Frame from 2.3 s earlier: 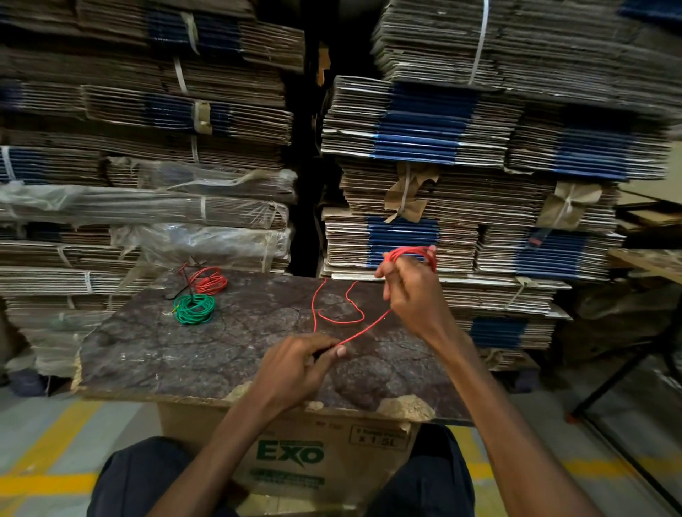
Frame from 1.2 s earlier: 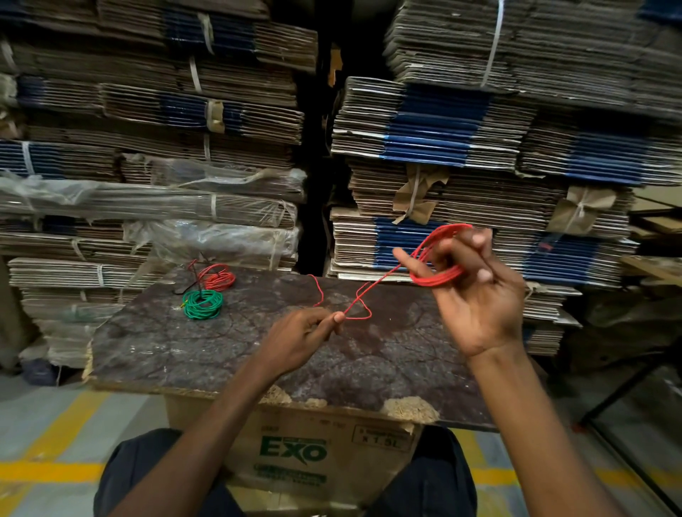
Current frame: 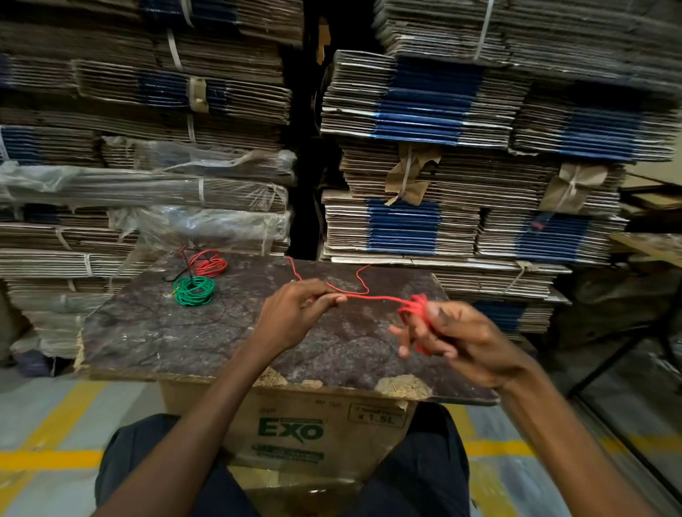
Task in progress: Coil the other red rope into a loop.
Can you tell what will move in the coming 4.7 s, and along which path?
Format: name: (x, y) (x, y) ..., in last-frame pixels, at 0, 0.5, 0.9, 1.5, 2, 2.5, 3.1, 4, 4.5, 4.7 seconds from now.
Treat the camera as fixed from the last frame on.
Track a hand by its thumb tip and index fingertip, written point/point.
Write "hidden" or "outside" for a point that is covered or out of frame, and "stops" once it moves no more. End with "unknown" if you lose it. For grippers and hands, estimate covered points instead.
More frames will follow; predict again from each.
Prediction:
red rope: (416, 311) (438, 240) (413, 265) (423, 299) (440, 245) (416, 267) (424, 297) (407, 227) (380, 286) (391, 276)
left hand: (341, 293)/(337, 302) (364, 339)/(338, 360) (356, 321)/(355, 319) (340, 286)/(338, 302) (377, 342)/(369, 347) (340, 308)/(337, 307) (343, 286)/(340, 287) (336, 314)/(337, 307) (295, 281)/(295, 275) (297, 282)/(310, 269)
right hand: (426, 305)/(420, 329) (470, 208)/(463, 209) (391, 275)/(385, 289) (434, 293)/(424, 323) (471, 213)/(456, 215) (388, 283)/(393, 295) (445, 274)/(443, 301) (382, 243)/(388, 253) (362, 307)/(382, 321) (390, 283)/(396, 299)

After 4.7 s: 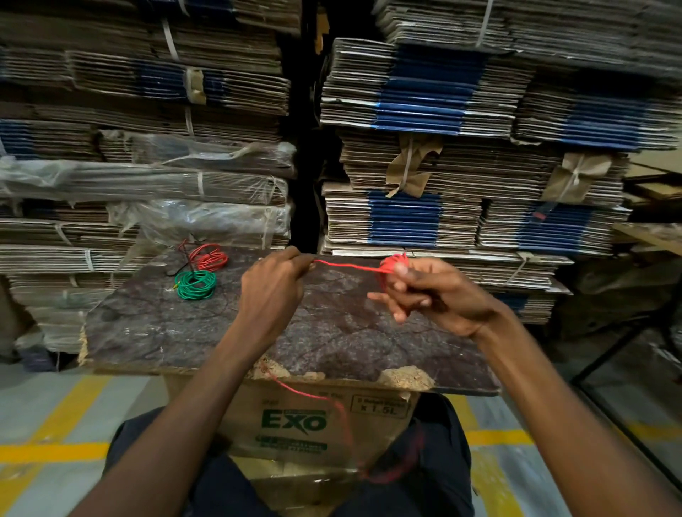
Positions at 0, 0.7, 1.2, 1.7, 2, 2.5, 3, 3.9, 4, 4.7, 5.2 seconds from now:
red rope: (393, 268) (419, 231) (411, 277) (392, 298) (397, 273) (413, 231) (403, 282) (396, 257) (395, 250) (386, 269) (392, 322)
left hand: (299, 275)/(312, 261) (355, 334)/(353, 322) (346, 310)/(333, 317) (327, 287)/(324, 290) (329, 290)/(328, 294) (348, 335)/(335, 353) (309, 296)/(307, 297) (344, 320)/(337, 317) (354, 330)/(346, 325) (352, 334)/(342, 336) (316, 313)/(319, 321)
right hand: (392, 274)/(398, 291) (444, 199)/(429, 204) (384, 292)/(394, 309) (388, 302)/(396, 325) (419, 245)/(416, 268) (416, 207)/(401, 217) (373, 308)/(400, 315) (425, 220)/(417, 228) (421, 216)/(412, 221) (363, 295)/(375, 301) (375, 347)/(403, 353)

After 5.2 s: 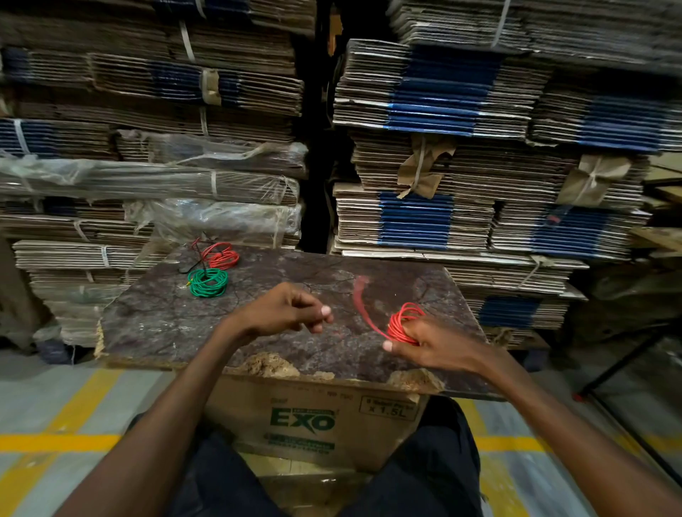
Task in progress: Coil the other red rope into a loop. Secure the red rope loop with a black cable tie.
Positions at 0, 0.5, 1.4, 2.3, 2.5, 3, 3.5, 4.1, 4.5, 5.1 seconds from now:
red rope: (403, 323) (399, 322) (369, 321) (312, 301) (299, 294) (235, 283) (155, 286) (141, 291) (156, 283) (260, 277)
black cable tie: (192, 268) (192, 268) (192, 268) (192, 268) (192, 268) (192, 268) (192, 268) (177, 261) (208, 256) (322, 258)
left hand: (327, 312)/(330, 320) (373, 306)/(387, 289) (359, 302)/(371, 290) (295, 288)/(309, 307) (282, 282)/(293, 278) (224, 276)/(236, 275) (134, 277)/(135, 274) (118, 283)/(114, 278) (137, 275)/(136, 267) (246, 271)/(250, 255)
right hand: (386, 348)/(414, 354) (404, 305)/(426, 326) (383, 301)/(373, 317) (323, 281)/(316, 294) (311, 277)/(302, 288) (248, 269)/(240, 279) (181, 259)/(180, 268) (180, 264)/(181, 266) (207, 264)/(206, 254) (312, 263)/(309, 258)

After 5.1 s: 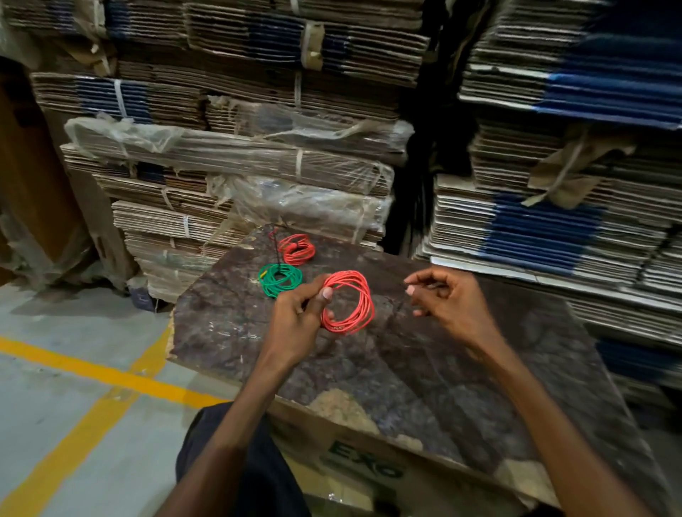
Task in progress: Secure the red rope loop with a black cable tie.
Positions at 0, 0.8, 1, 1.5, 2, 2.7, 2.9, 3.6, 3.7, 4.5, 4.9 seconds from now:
red rope: (346, 302) (400, 330) (403, 334) (406, 352) (405, 359) (395, 346) (395, 341) (392, 350) (396, 350) (401, 354) (394, 346)
black cable tie: (424, 286) (429, 301) (423, 308) (400, 338) (394, 354) (396, 314) (395, 316) (394, 345) (396, 348) (420, 312) (406, 312)
left hand: (330, 292)/(337, 274) (387, 312)/(400, 296) (391, 316)/(404, 300) (393, 332)/(408, 323) (396, 339)/(408, 330) (393, 333)/(401, 324) (393, 334)/(401, 325) (393, 338)/(398, 324) (394, 338)/(399, 323) (395, 331)/(404, 333) (388, 320)/(400, 319)
right hand: (411, 291)/(409, 286) (439, 294)/(442, 291) (426, 305)/(428, 299) (412, 317)/(421, 308) (414, 325)/(412, 320) (402, 356)/(389, 345) (397, 360)/(378, 349) (400, 358)/(396, 352) (403, 358)/(402, 354) (420, 327)/(422, 314) (415, 329)/(412, 312)

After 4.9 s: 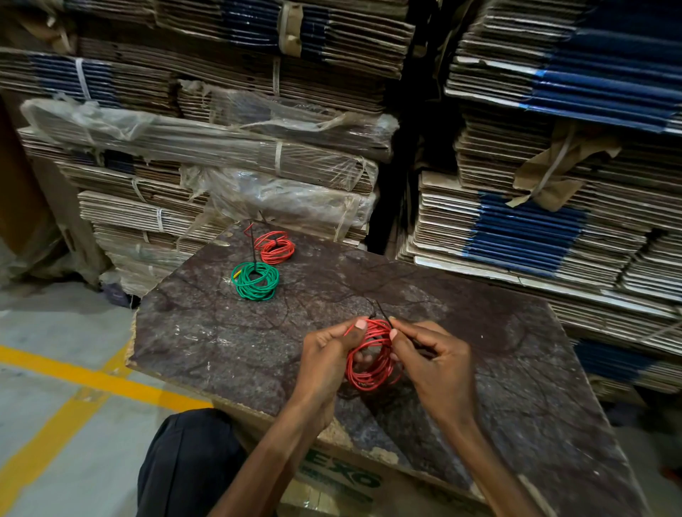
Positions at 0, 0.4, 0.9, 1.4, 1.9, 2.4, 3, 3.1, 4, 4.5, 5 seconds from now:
black cable tie: (385, 318) (400, 320) (400, 313) (382, 310) (375, 318) stops
right hand: (393, 336)/(390, 318) (395, 337)/(392, 310) (394, 328)/(405, 292) (389, 330)/(386, 313) (390, 338)/(385, 325) stops

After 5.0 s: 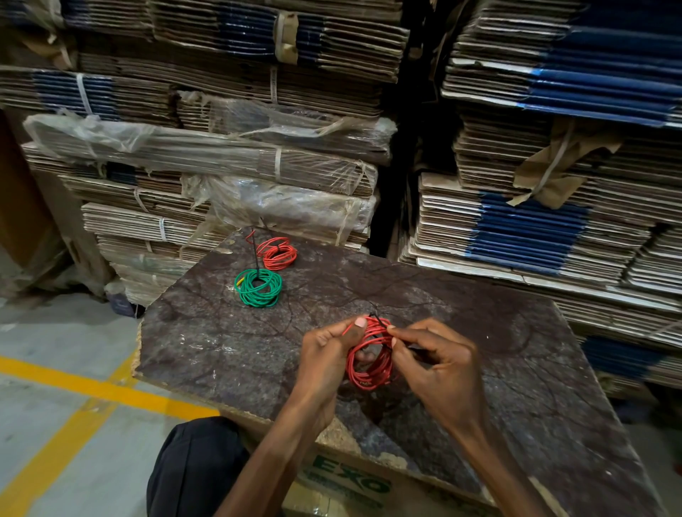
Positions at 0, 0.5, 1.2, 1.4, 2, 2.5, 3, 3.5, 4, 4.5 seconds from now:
red rope: (370, 353) (369, 353) (371, 355) (373, 356) (376, 367) (372, 365) (373, 365) (377, 370) (381, 371) (381, 378)
black cable tie: (379, 321) (380, 322) (380, 320) (381, 319) (382, 328) (381, 328) (379, 328) (382, 329) (387, 334) (398, 344)
left hand: (365, 323)/(381, 325) (366, 325)/(381, 326) (371, 325)/(386, 324) (372, 326)/(388, 327) (372, 328)/(384, 346) (372, 329)/(382, 346) (371, 327)/(382, 334) (378, 331)/(388, 332) (382, 335)/(394, 338) (387, 341)/(397, 346)
right hand: (396, 341)/(390, 330) (395, 343)/(389, 330) (397, 339)/(391, 326) (398, 337)/(391, 318) (396, 335)/(392, 328) (394, 335)/(392, 327) (392, 337)/(390, 327) (391, 336)/(390, 324) (393, 335)/(392, 328) (398, 327)/(395, 329)

